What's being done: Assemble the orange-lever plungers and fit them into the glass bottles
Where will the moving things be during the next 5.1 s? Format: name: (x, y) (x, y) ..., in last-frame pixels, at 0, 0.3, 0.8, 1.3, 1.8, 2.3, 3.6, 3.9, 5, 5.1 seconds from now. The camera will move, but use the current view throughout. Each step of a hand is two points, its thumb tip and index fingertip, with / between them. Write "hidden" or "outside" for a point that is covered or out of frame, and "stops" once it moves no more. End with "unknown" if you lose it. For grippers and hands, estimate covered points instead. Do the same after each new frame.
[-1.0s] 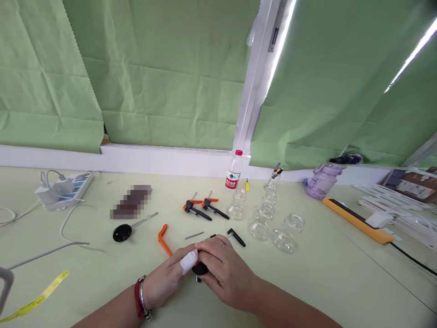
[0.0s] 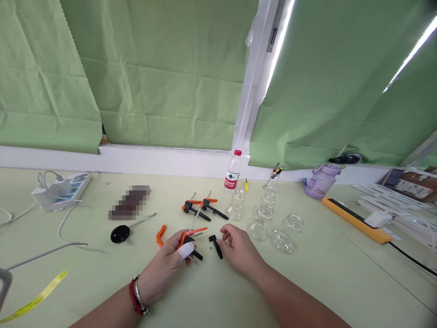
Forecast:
black plastic spout: (216, 246) (218, 241) (213, 245) (210, 251) (209, 252) (209, 253) (202, 261) (206, 271) (207, 279) (206, 281)
thin metal tube: (193, 259) (192, 256) (190, 248) (191, 251) hidden hidden (191, 256) (195, 259) (198, 251) (198, 253)
left hand: (195, 242)/(200, 237) (193, 239)/(198, 238) (184, 231)/(190, 234) (187, 233)/(194, 235) (196, 250)/(194, 234) (196, 249)/(195, 237) (196, 260)/(189, 233) (203, 275)/(193, 227) (209, 290)/(188, 226) (210, 291)/(190, 228)
right hand: (221, 239)/(220, 235) (220, 244)/(219, 235) (217, 249)/(210, 246) (215, 254)/(207, 253) (213, 256)/(206, 254) (213, 257)/(205, 254) (200, 265)/(201, 262) (202, 269)/(202, 263) stops

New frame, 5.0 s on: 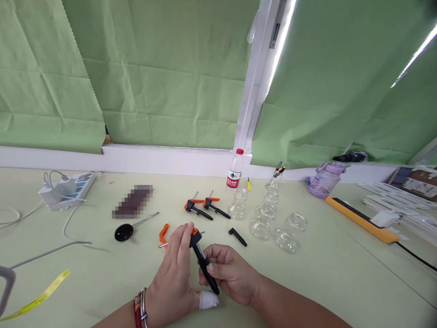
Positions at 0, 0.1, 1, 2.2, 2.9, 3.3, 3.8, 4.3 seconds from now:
black cap plunger with orange lever: (195, 237) (195, 238) (198, 243) (194, 270) (195, 271) (196, 273) (196, 277) (196, 277)
black plastic spout: (210, 278) (209, 280) (207, 292) hidden hidden hidden hidden hidden
left hand: (211, 289)/(191, 226) (213, 290)/(192, 227) (217, 311)/(201, 233) (196, 253)/(202, 248) (197, 253)/(203, 249) (200, 257)/(205, 255) (200, 263)/(204, 256) (199, 264)/(206, 255)
right hand: (207, 268)/(204, 262) (206, 269)/(202, 263) (206, 271)/(200, 267) (216, 247)/(210, 251) (209, 252)/(208, 253) (202, 258)/(200, 257) (198, 268)/(197, 268) (199, 271)/(198, 267)

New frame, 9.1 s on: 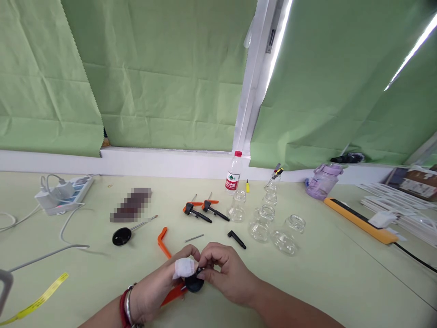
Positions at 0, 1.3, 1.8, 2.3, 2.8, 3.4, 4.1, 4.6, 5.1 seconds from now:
black cap plunger with orange lever: (193, 282) (196, 257) (193, 245) (221, 198) (216, 202) (218, 206) stops
black plastic spout: hidden (213, 257) (222, 276) (225, 220) (221, 212) (223, 217) (230, 220) stops
orange lever: (160, 242) (160, 242) (160, 242) hidden hidden (169, 233) (173, 240) (172, 245) (178, 262)
black round cap with metal rod: (122, 237) (122, 237) (122, 237) (122, 237) (122, 237) (122, 237) (122, 237) (134, 233) (144, 231)
left hand: (197, 265)/(195, 268) (200, 248)/(210, 245) (192, 254)/(201, 229) (182, 239)/(178, 221) (168, 245)/(172, 225) (170, 249)/(174, 226) (172, 246)/(176, 225) (143, 221)/(138, 215) (159, 227)/(157, 225)
right hand: (199, 277)/(199, 271) (213, 241)/(210, 263) (209, 267)/(208, 273) (226, 218)/(226, 222) (227, 216)/(227, 217) (232, 221)/(231, 223) (227, 219)/(225, 222) (181, 276)/(166, 260) (194, 281)/(192, 283)

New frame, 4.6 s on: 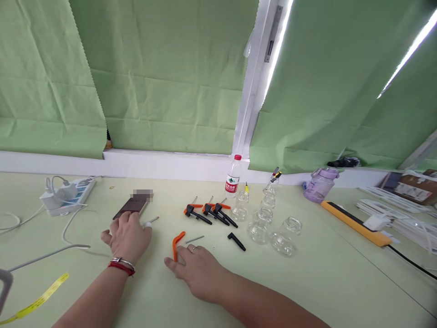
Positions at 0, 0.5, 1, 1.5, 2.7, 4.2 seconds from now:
orange lever: (175, 245) (180, 261) (205, 258) (212, 247) (217, 250) (210, 273)
black round cap with metal rod: (136, 234) (147, 231) (152, 237) (156, 231) (189, 256) (197, 278)
left hand: (146, 222)/(141, 216) (161, 227)/(159, 226) (155, 235)/(152, 225) (160, 229)/(162, 222) (200, 264)/(200, 246) (207, 310)/(212, 272)
right hand: (183, 276)/(168, 260) (195, 280)/(193, 283) (212, 270)/(207, 265) (220, 257)/(216, 255) (225, 253)/(223, 260) (220, 282)/(216, 286)

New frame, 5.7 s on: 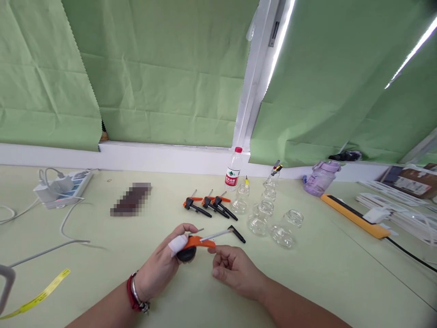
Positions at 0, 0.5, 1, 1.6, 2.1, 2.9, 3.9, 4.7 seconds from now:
orange lever: (198, 241) (185, 222) (195, 233) (198, 254) (198, 258) stops
black round cap with metal rod: (186, 251) (175, 232) (185, 244) (197, 263) (198, 267) (199, 269) (198, 266) (198, 263)
thin metal tube: (199, 231) (190, 233) (195, 234) (205, 236) (200, 238) (198, 247) hidden hidden
left hand: (187, 232)/(198, 232) (175, 218)/(183, 219) (185, 226)/(195, 231) (197, 239)/(207, 253) (197, 242)/(207, 257) (196, 242)/(205, 260) (195, 240)/(203, 258) (195, 240)/(205, 252)
right hand: (211, 274)/(206, 255) (196, 246)/(189, 238) (177, 323)/(169, 317) (206, 241)/(206, 227) (201, 246)/(199, 232) (199, 252)/(196, 242) (199, 252)/(190, 257) (194, 274)/(190, 269)

